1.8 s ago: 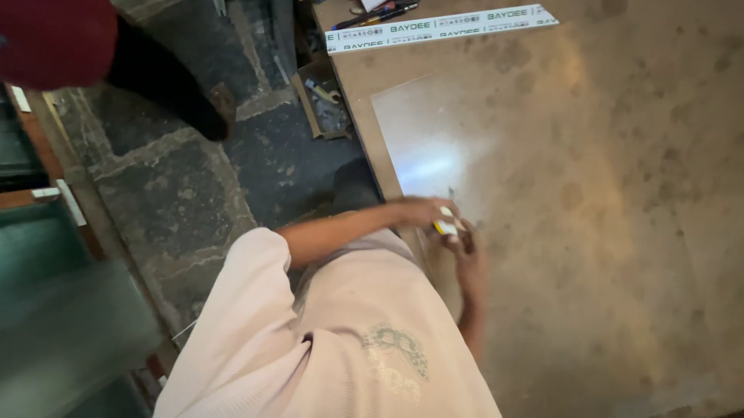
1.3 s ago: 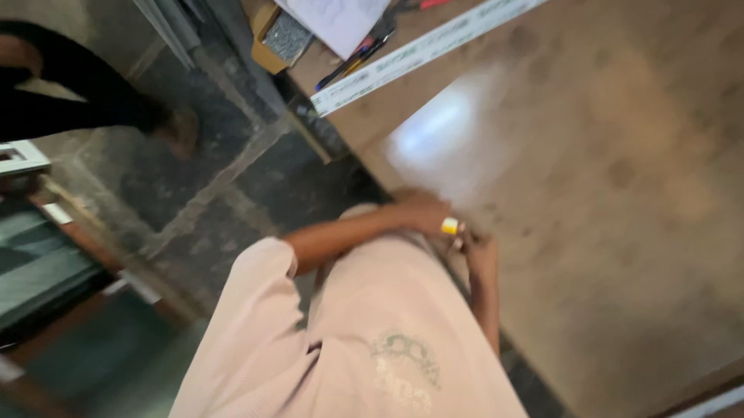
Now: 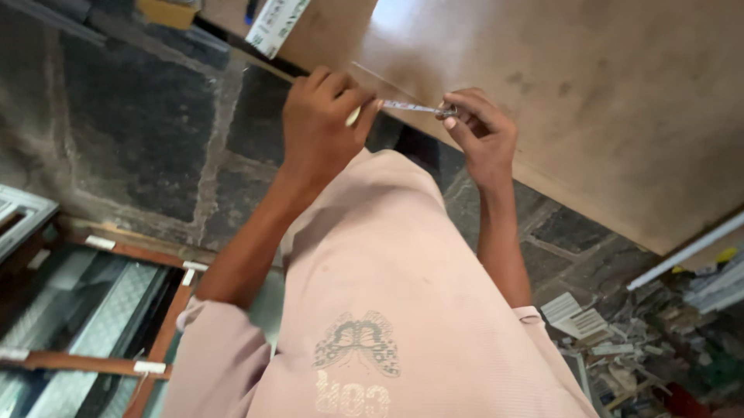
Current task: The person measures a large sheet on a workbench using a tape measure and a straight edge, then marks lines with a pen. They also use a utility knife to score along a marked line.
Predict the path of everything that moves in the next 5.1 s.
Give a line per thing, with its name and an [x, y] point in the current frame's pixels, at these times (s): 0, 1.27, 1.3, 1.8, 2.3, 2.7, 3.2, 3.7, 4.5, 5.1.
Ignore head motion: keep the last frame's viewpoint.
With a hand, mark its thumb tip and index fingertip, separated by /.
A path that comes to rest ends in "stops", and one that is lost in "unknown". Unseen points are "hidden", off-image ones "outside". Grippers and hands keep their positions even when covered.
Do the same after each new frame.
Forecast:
yellow and white tape measure: [356, 114] [435, 162] [435, 161] [416, 159] [397, 180] [402, 181] [399, 160] [396, 187] [395, 198] [410, 194]
left hand: [377, 103]/[370, 99] [452, 175]/[456, 152] [456, 176]/[456, 153] [450, 166]/[459, 152] [454, 185]/[456, 191] [445, 206]/[463, 190] [439, 210]/[448, 188] [420, 233]/[425, 212] [459, 190]/[461, 176] [464, 193]/[470, 181]
right hand: [445, 119]/[447, 98] [467, 171]/[473, 155] [468, 172]/[475, 156] [473, 171]/[480, 160] [463, 196]/[482, 196] [467, 209]/[481, 205] [451, 192]/[471, 175] [462, 214]/[470, 211] [465, 233]/[481, 219] [487, 227]/[496, 222]

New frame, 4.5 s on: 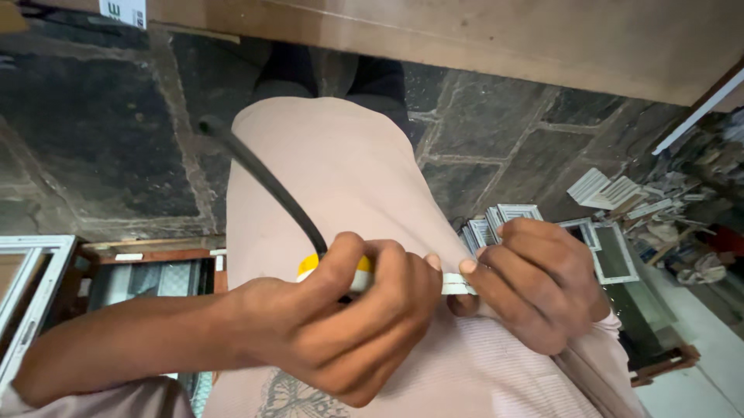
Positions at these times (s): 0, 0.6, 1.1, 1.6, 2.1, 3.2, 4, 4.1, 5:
yellow and white tape measure: [339, 274] [354, 273] [352, 271] [340, 266] [346, 269] [368, 331] [233, 127] [235, 118] [255, 29]
left hand: [414, 270]/[414, 249] [423, 272]/[429, 248] [428, 273]/[427, 247] [429, 282]/[421, 254] [427, 289]/[438, 257] [338, 289]/[354, 286] [264, 101]/[269, 92] [261, 90]/[261, 82] [257, 2]/[261, 7]
right hand: [451, 272]/[469, 254] [476, 269]/[486, 270] [464, 275]/[477, 274] [458, 264]/[473, 278] [474, 282]/[476, 290] [446, 378]/[450, 366] [604, 192]/[566, 190] [605, 178]/[566, 182] [442, 35]/[430, 20]

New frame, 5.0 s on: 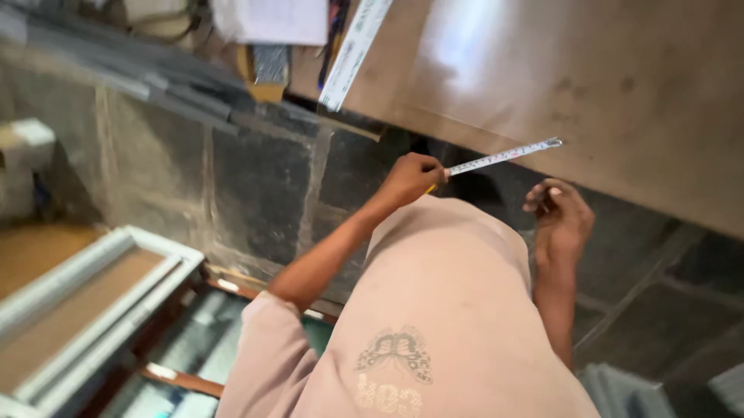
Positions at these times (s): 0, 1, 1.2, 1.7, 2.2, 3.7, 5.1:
yellow and white tape measure: [431, 183] [283, 218] [286, 117] hidden hidden hidden hidden
black marker pen with blue end: [329, 52] [329, 52] [362, 25] [368, 51] [499, 46] [510, 59] [512, 60]
black and blue pen cap: [323, 79] hidden hidden hidden [468, 67] [481, 78] [485, 85]
left hand: [439, 170]/[437, 174] [274, 180]/[276, 185] [293, 113]/[291, 118] [296, 32]/[291, 11] [311, 33]/[312, 9] [329, 41]/[329, 14] [332, 40]/[334, 15]
right hand: [555, 191]/[546, 184] [282, 66]/[285, 56] [291, 25]/[293, 10] [314, 12]/[319, 0] [430, 9]/[434, 4] [449, 20]/[454, 14] [443, 7]/[455, 9]

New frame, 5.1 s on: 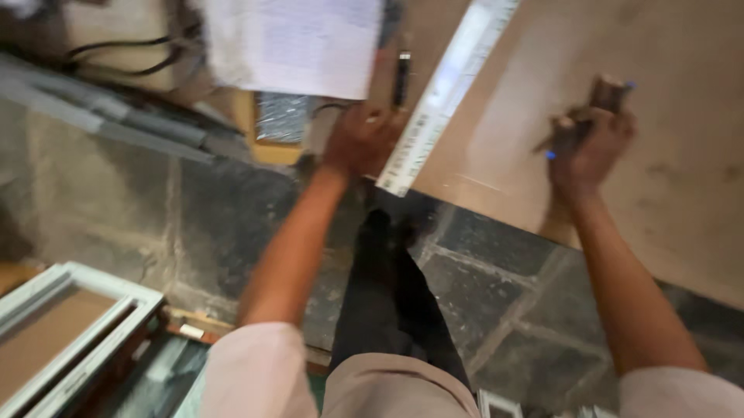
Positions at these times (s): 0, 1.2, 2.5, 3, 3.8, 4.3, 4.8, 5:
yellow and white tape measure: hidden [521, 281] [494, 326] [523, 209] [488, 247] [491, 236] [486, 241] [516, 253]
black marker pen with blue end: [589, 120] [545, 293] [478, 310] [535, 217] [494, 260] [501, 250] [493, 252] [512, 261]
black and blue pen cap: [556, 150] [536, 322] [475, 318] [529, 221] [489, 265] [496, 255] [487, 257] [505, 266]
left hand: [395, 138]/[401, 110] [505, 261]/[506, 260] outside unknown
right hand: [560, 115]/[574, 114] [514, 299]/[536, 289] [471, 289]/[478, 302] [528, 205]/[530, 213] [492, 238]/[492, 251] [501, 230]/[502, 241] [493, 234]/[493, 244] [515, 239]/[515, 250]

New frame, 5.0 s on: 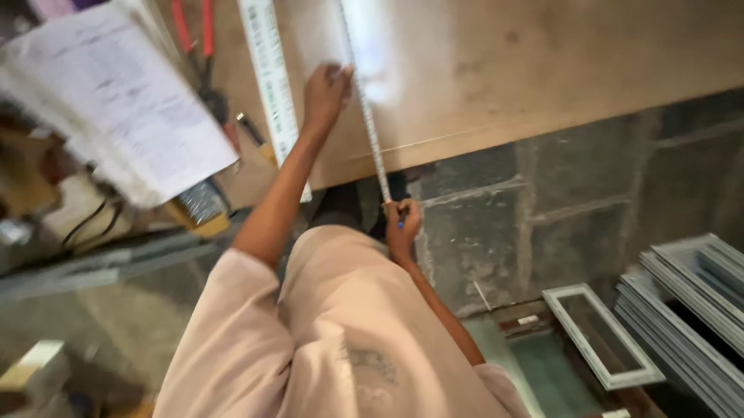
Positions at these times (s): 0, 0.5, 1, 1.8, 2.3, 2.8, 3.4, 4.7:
yellow and white tape measure: [391, 211] [412, 197] [394, 147] [420, 86] [412, 86] [413, 87] [416, 75] [446, 66]
black marker pen with blue end: [402, 216] [429, 200] [410, 147] [427, 76] [415, 71] [420, 69] [421, 64] [467, 49]
black and blue pen cap: [401, 223] [430, 206] [410, 157] [429, 97] [419, 96] [422, 93] [426, 91] [474, 77]
left hand: [349, 70]/[343, 75] [364, 93]/[372, 98] [296, 123]/[302, 127] [271, 130]/[271, 138] [268, 137]/[271, 139] [268, 138]/[264, 138] [421, 117]/[393, 81] [457, 113]/[423, 81]
right hand: [390, 202]/[397, 207] [411, 189]/[420, 198] [392, 136]/[405, 140] [409, 89]/[421, 76] [406, 85]/[409, 78] [404, 90]/[416, 74] [404, 79]/[414, 67] [441, 66]/[451, 61]

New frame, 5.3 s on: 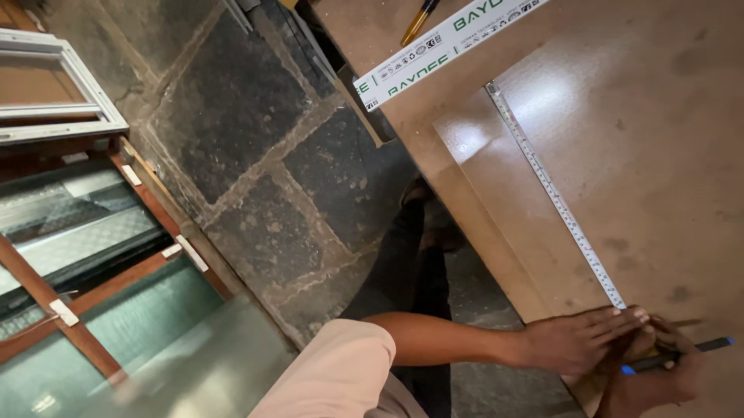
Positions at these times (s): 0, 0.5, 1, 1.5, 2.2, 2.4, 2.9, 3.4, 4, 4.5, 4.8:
yellow and white tape measure: [661, 346] [670, 360] [678, 372] [691, 367] [705, 380] [696, 377] [700, 379] [692, 377] [685, 383] [666, 347] [655, 346]
black marker pen with blue end: [677, 355] [624, 293] [500, 163] [519, 162] [529, 124] [511, 121] [495, 140] [503, 180] [685, 379] [669, 323] [664, 316]
black and blue pen cap: [636, 367] [571, 278] [492, 145] [519, 161] [524, 111] [506, 110] [459, 114] [453, 94] stops
left hand: [594, 355]/[635, 323] [606, 374]/[641, 343] [628, 383]/[659, 339] [639, 381]/[671, 338] [637, 380]/[670, 338] [641, 383]/[674, 340] [645, 388]/[680, 345] [641, 388]/[675, 344] [609, 361]/[636, 345] [595, 340]/[621, 320] [584, 344]/[614, 328]
right hand: [646, 333]/[650, 340] [561, 306]/[624, 273] [493, 158]/[499, 146] [491, 154]/[503, 150] [515, 132]/[530, 127] [505, 131]/[510, 116] [464, 130]/[471, 114] [484, 177]/[495, 168] [646, 305]/[660, 306] [661, 295]/[671, 294] [642, 289]/[651, 290]

